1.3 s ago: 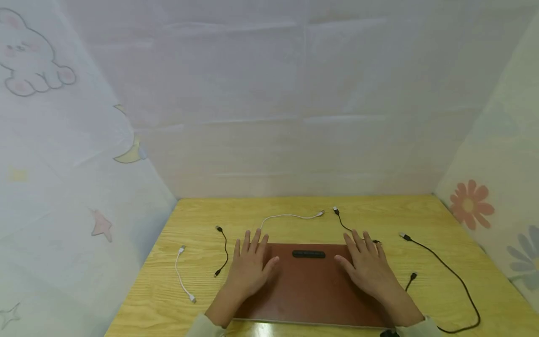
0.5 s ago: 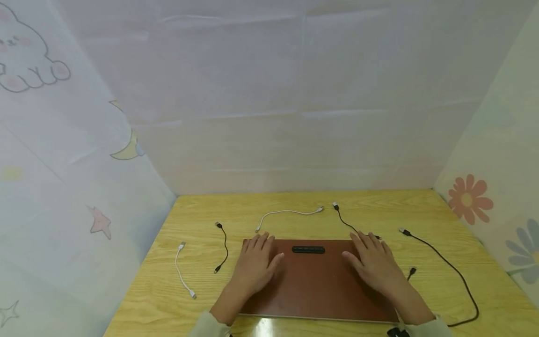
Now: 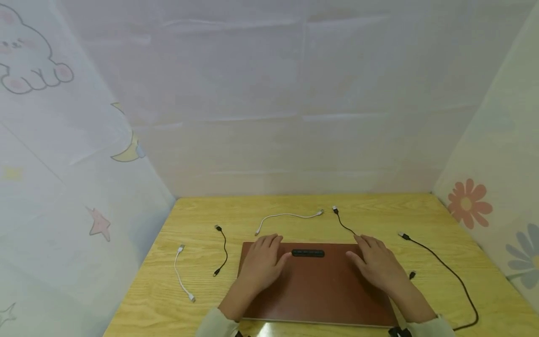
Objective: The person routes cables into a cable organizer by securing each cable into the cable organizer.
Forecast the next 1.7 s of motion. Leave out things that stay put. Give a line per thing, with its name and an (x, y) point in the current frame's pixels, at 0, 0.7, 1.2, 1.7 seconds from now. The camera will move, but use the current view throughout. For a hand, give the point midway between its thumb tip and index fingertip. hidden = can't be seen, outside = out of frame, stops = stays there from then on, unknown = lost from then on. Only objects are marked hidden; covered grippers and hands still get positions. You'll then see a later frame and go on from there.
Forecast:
left hand: (292, 246) (315, 236) (326, 228) (334, 226)
right hand: (357, 246) (360, 238) (362, 236) (365, 235)

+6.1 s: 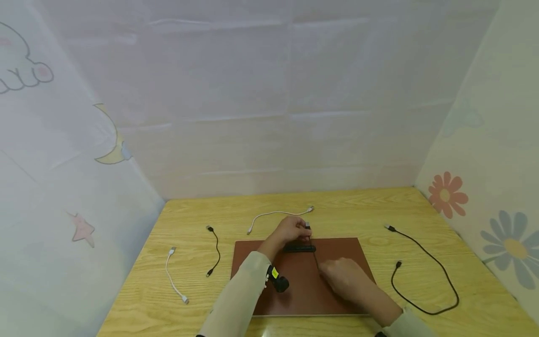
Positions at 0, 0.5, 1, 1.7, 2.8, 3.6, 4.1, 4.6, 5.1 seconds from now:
right hand: (331, 279) (331, 281) (334, 282) (333, 285) (333, 287) (327, 288) stops

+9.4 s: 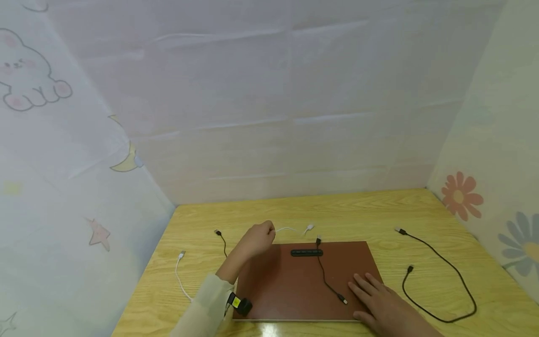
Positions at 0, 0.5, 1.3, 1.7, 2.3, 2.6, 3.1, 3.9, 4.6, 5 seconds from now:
white USB cable: (283, 228) (281, 226) (279, 220) (282, 217) (290, 224) (303, 240) (306, 251) (310, 262) (311, 269) (312, 272)
left hand: (280, 234) (279, 234) (281, 228) (284, 226) (291, 234) (295, 253) (300, 282) (315, 302) (321, 309) (323, 310)
right hand: (356, 304) (356, 297) (328, 268) (311, 261) (302, 248) (307, 233) (313, 224) (313, 233) (315, 240) (316, 243)

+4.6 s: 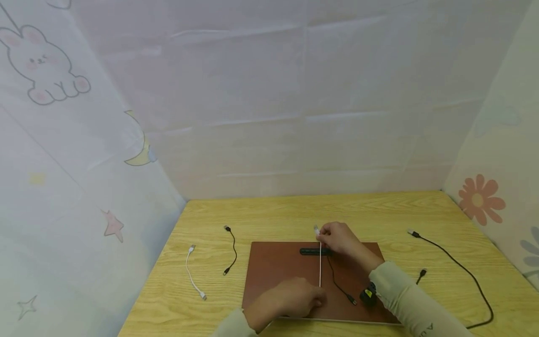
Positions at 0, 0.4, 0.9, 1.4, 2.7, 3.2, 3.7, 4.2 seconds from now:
white USB cable: (320, 269) (321, 272) (323, 273) (323, 274) (328, 279) (329, 280) (329, 284) (329, 285)
left hand: (329, 309) (331, 311) (334, 311) (334, 311) (329, 312) (328, 314) (325, 308) (301, 278)
right hand: (324, 240) (325, 243) (324, 244) (322, 245) (328, 243) (328, 245) (331, 246) (335, 252)

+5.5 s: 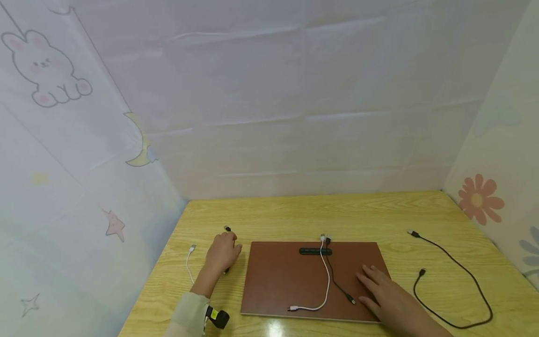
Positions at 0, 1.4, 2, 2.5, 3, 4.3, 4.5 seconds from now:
short black USB cable: (230, 232) (230, 232) (233, 247) (233, 247) (234, 245) (235, 236) (239, 235)
left hand: (244, 244) (235, 254) (238, 256) (239, 257) (240, 251) (247, 237) (250, 237)

